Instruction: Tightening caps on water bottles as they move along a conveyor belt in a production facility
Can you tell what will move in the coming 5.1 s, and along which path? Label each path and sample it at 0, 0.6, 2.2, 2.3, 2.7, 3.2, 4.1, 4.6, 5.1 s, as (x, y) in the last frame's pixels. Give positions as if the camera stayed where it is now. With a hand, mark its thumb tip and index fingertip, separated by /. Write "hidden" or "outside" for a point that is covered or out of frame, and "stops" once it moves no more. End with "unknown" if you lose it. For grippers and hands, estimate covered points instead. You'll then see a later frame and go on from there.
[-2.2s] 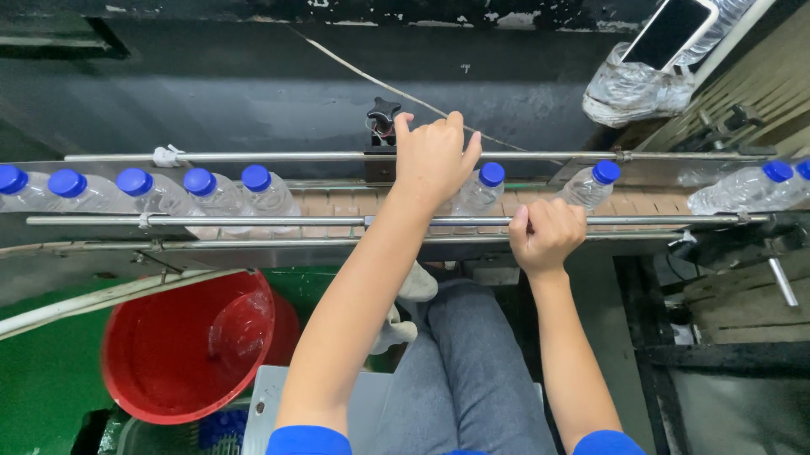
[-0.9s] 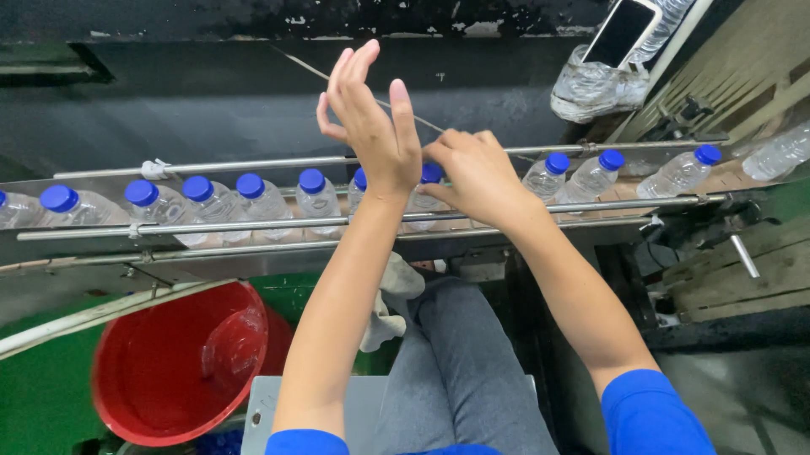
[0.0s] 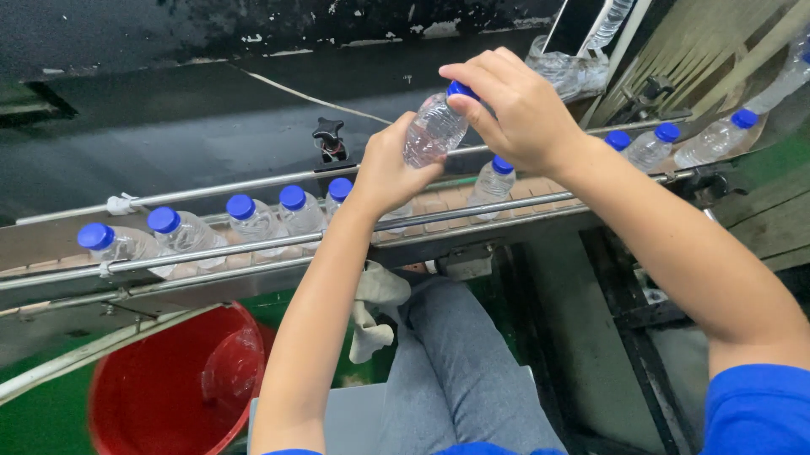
clear bottle with blue cap: (434, 129) (402, 117) hidden hidden hidden hidden hidden hidden hidden
clear bottle with blue cap: hidden hidden (617, 148) (631, 122) (413, 164) (414, 164) (282, 223) outside outside
clear bottle with blue cap: hidden hidden hidden (53, 278) (53, 278) (53, 278) (53, 278) (53, 278) (152, 240)
left hand: (439, 161)/(432, 136) (420, 146)/(407, 127) unknown
right hand: (453, 102)/(446, 75) (405, 68)/(456, 85) (631, 134)/(631, 113) (644, 106)/(647, 73) (447, 135)/(436, 100) (451, 112)/(439, 104) (457, 197)/(455, 180) (450, 209)/(465, 216) (453, 209)/(462, 213)

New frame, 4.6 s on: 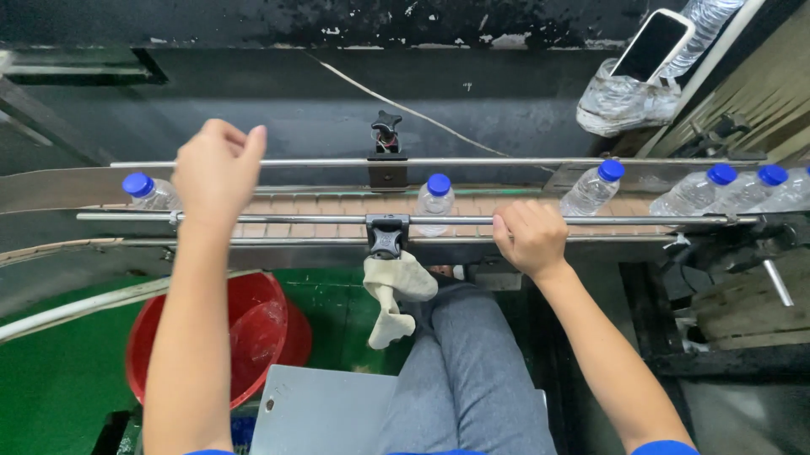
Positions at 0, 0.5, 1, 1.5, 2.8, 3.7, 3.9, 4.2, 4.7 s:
clear bottle with blue cap: (154, 196) (233, 189) (426, 204) (456, 211) (773, 176) stops
left hand: (258, 130)/(240, 147) (260, 192)/(216, 179) (443, 216)/(438, 171) (467, 230)/(471, 187) (469, 127)/(460, 110) (462, 141)/(443, 147) (458, 141)/(440, 148) (454, 137)/(440, 145) (442, 133)/(444, 141)
right hand: (490, 215)/(504, 224) (494, 215)/(502, 222) (441, 177)/(442, 140) (440, 195)/(462, 172) (480, 147)/(486, 130) (477, 142)/(482, 163) (476, 142)/(480, 162) (473, 142)/(477, 159) (467, 135)/(476, 156)

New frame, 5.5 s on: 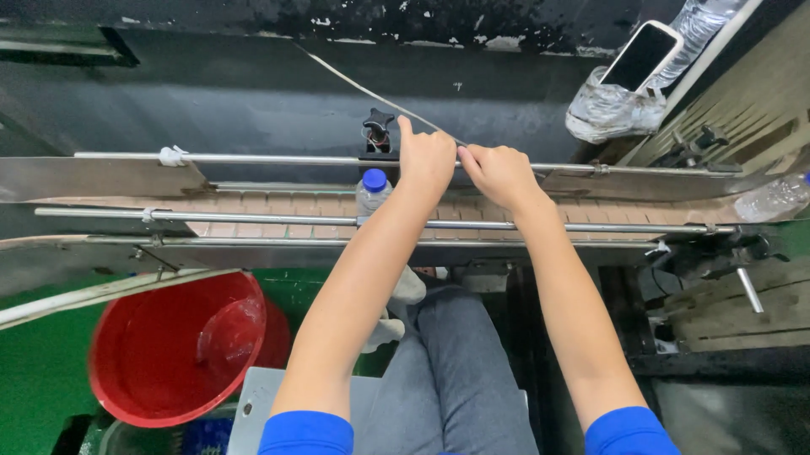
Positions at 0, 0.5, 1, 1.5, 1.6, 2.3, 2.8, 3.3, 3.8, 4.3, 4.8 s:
left hand: (432, 149)/(435, 157) (456, 115)/(444, 122) (432, 140)/(433, 134) (422, 145)/(427, 138) (423, 145)/(428, 140) (424, 147)/(426, 143) (359, 184)/(358, 164) (411, 177)/(400, 171) (405, 165)/(398, 147) (405, 197)/(387, 156) (423, 204)/(401, 160)
right hand: (459, 150)/(473, 172) (459, 151)/(469, 154) (477, 169)/(483, 163) (480, 146)/(484, 156) (479, 149)/(484, 158) (480, 140)/(490, 159) (482, 137)/(491, 156) (484, 134)/(494, 157) (540, 124)/(525, 146) (536, 143)/(524, 154) (511, 140)/(510, 160)

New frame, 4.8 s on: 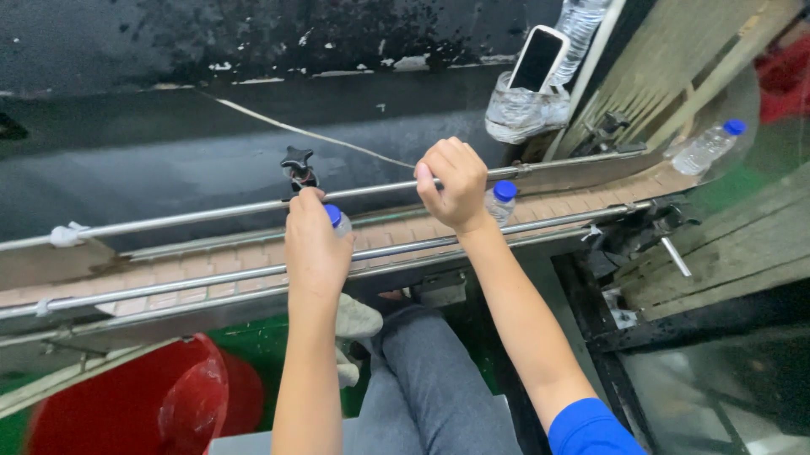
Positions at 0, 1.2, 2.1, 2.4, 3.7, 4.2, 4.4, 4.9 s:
clear bottle with blue cap: hidden hidden hidden (39, 285) (39, 285) (39, 285) (150, 270) (359, 243)
left hand: (350, 237)/(318, 197) (378, 242)/(357, 223) (377, 240)/(354, 222) (375, 239)/(353, 220) (368, 241)/(345, 221) (341, 201)/(331, 181) (306, 200)/(293, 168) (328, 209)/(322, 171)
right hand: (418, 162)/(424, 180) (431, 162)/(430, 183) (412, 166)/(424, 188) (412, 165)/(425, 187) (387, 177)/(406, 194) (379, 187)/(396, 201) (373, 190)/(384, 197) (344, 226)/(352, 210)

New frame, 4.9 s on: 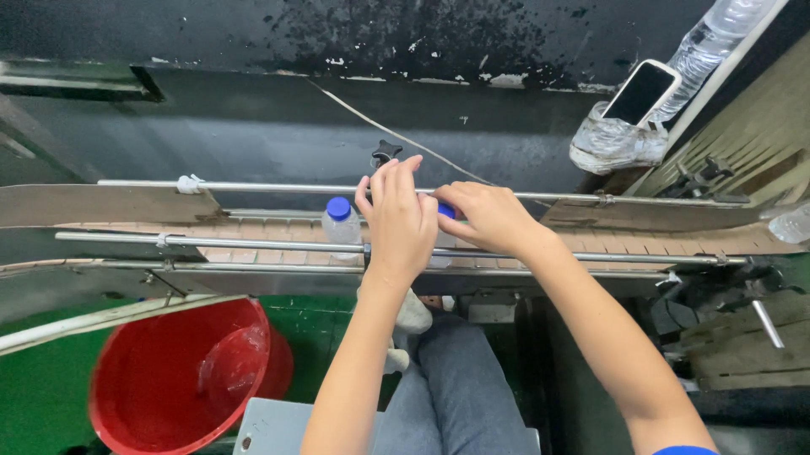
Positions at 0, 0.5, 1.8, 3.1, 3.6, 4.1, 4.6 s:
clear bottle with blue cap: (443, 234) (492, 200) (481, 223) (481, 223) (647, 227) (501, 229) (347, 404)
clear bottle with blue cap: (342, 227) (342, 227) (527, 238) (537, 185) (468, 226) (556, 244) outside
left hand: (420, 198)/(421, 162) (507, 255)/(472, 164) (419, 170)/(401, 157) (515, 212)/(503, 179) (479, 242)/(459, 207) (502, 277)/(499, 219) (367, 439)/(360, 402)
right hand: (430, 216)/(436, 204) (495, 168)/(502, 156) (472, 198)/(501, 197) (539, 155)/(559, 193) (657, 211)/(661, 195) (504, 212)/(506, 196) (331, 384)/(366, 371)

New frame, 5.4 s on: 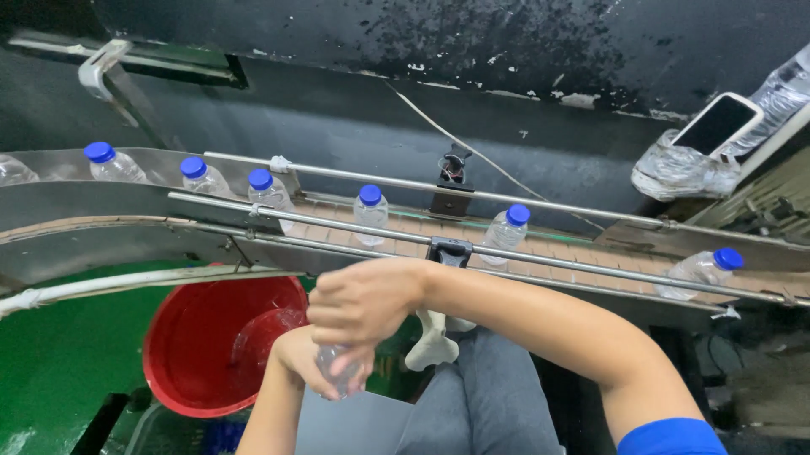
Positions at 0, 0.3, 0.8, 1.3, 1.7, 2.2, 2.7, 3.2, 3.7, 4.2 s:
clear bottle with blue cap: (339, 364) (339, 340) (334, 360) (352, 351) (285, 323) hidden hidden hidden hidden hidden
clear bottle with blue cap: (505, 234) (505, 234) (505, 234) (505, 234) (683, 261) (722, 244) (666, 241) (712, 246) (716, 271) outside
clear bottle with blue cap: (205, 181) (205, 181) (205, 181) (205, 181) (205, 181) (205, 181) (205, 181) (205, 181) (205, 181) (755, 236)
left hand: (338, 397)/(355, 386) (347, 365)/(367, 332) (326, 335)/(344, 334) (357, 340)/(358, 333) (256, 304)/(275, 318) (273, 234)/(249, 217) (631, 285)/(636, 252) (662, 218)/(684, 219) (628, 215)/(642, 168) (648, 248)/(649, 186)
right hand: (332, 371)/(333, 325) (353, 307)/(330, 309) (360, 351)/(359, 347) (496, 339)/(487, 325) (706, 251)/(713, 232) (745, 232)/(768, 204) (734, 226)/(715, 194) (747, 217)/(711, 220) (741, 235)/(763, 239) (680, 235)/(692, 209)

